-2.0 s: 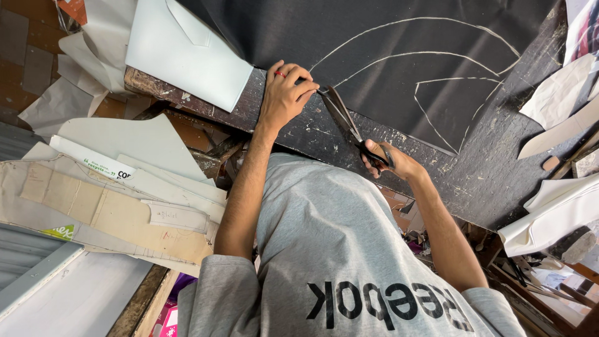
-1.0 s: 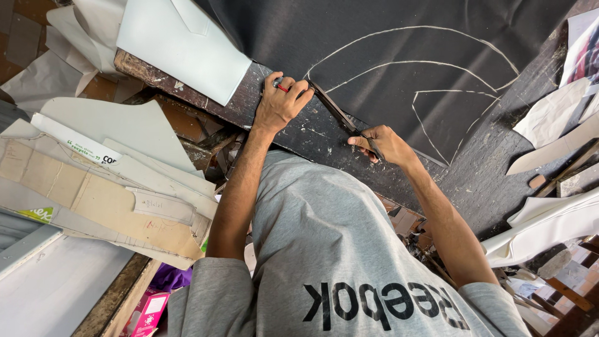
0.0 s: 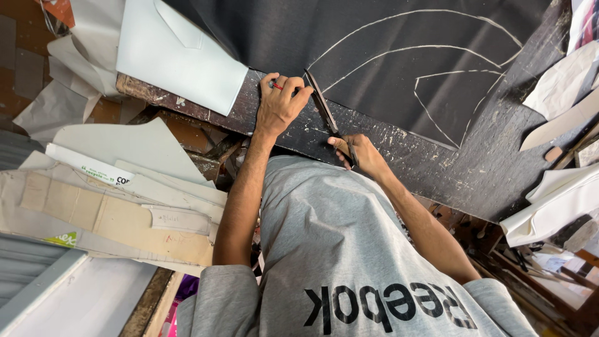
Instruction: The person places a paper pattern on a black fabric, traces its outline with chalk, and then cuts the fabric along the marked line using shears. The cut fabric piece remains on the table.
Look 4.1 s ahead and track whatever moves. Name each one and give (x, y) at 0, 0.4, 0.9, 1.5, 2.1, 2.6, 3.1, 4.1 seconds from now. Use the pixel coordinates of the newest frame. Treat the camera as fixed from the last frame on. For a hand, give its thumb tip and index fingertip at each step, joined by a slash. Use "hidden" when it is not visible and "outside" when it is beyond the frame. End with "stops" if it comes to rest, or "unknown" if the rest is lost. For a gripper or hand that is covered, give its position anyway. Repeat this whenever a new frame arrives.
large metal shears: (331, 124) (317, 131) (294, 129) (287, 120) (283, 108) (285, 97) (292, 84) (311, 62)
black fabric sheet with chalk outlines: (374, 52) (326, 53) (295, 47) (285, 40) (277, 28) (277, 13) (282, 3) outside
left hand: (309, 91)/(309, 89) (297, 82)/(295, 73) (292, 91)/(290, 85) (290, 93)/(290, 87) (284, 77)/(281, 76) (282, 70)/(279, 70) (276, 64)/(276, 65) (266, 48)/(268, 54)
right hand: (330, 140)/(340, 157) (313, 147)/(318, 166) (289, 142)/(281, 163) (280, 131)/(261, 149) (273, 119)/(249, 135) (274, 104)/(251, 121) (282, 89)/(256, 104) (301, 66)/(271, 80)

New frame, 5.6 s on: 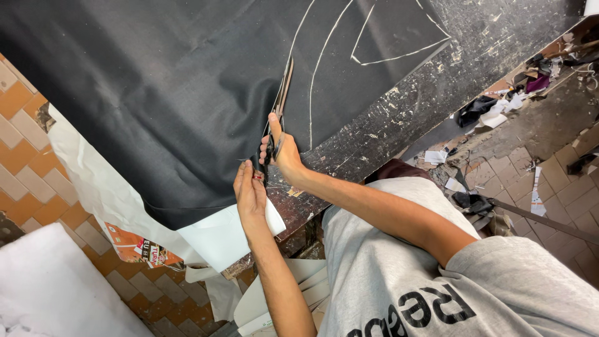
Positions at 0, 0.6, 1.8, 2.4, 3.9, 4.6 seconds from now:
large metal shears: (280, 109) (288, 86) (284, 69) (286, 56) (463, 83) (495, 83)
black fabric sheet with chalk outlines: (211, 84) (210, 48) (200, 24) (197, 25) outside outside
left hand: (247, 162)/(250, 160) (252, 158)/(253, 157) (247, 167)/(249, 166) (246, 168)/(247, 168) (393, 101)/(388, 91) (439, 61)/(433, 44)
right hand: (273, 115)/(264, 142) (281, 91)/(272, 121) (275, 75)/(265, 103) (277, 61)/(266, 89) (467, 104)/(494, 109) (515, 93)/(517, 109)

